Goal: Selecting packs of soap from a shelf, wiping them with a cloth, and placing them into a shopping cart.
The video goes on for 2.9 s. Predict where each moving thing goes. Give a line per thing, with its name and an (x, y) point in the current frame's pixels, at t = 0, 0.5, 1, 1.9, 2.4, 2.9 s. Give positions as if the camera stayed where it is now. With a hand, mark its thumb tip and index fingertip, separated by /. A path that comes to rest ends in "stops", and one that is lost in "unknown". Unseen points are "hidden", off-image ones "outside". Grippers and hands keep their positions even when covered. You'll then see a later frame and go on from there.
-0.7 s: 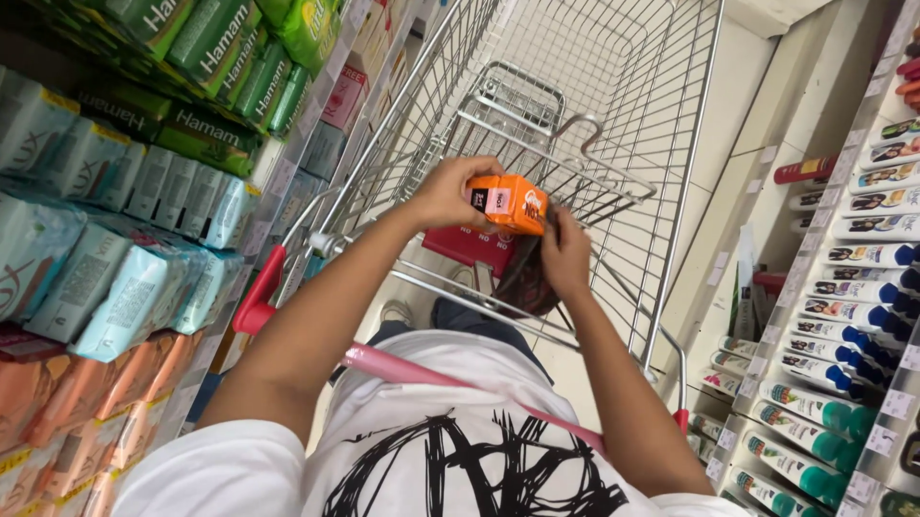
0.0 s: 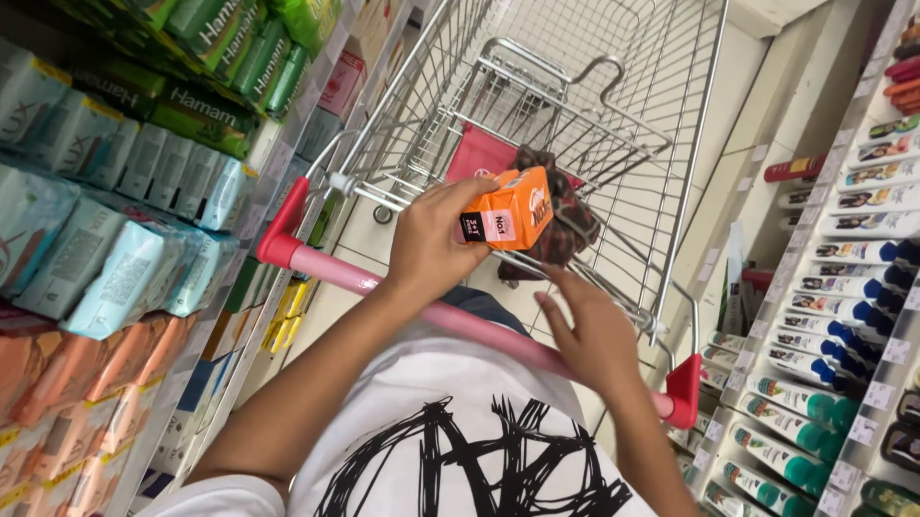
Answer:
orange Godrej No.1 soap multipack: (510, 211) (508, 221) (571, 139) (481, 112) hidden hidden
wire shopping cart with pink handle: (546, 132) (562, 114) (608, 48) outside outside hidden
left hand: (487, 238)/(491, 184) (495, 257)/(519, 224) (529, 175)/(563, 123) (435, 199)/(353, 101) unknown
right hand: (541, 297)/(544, 270) (544, 289)/(548, 320) (581, 214)/(582, 244) (534, 162)/outside unknown

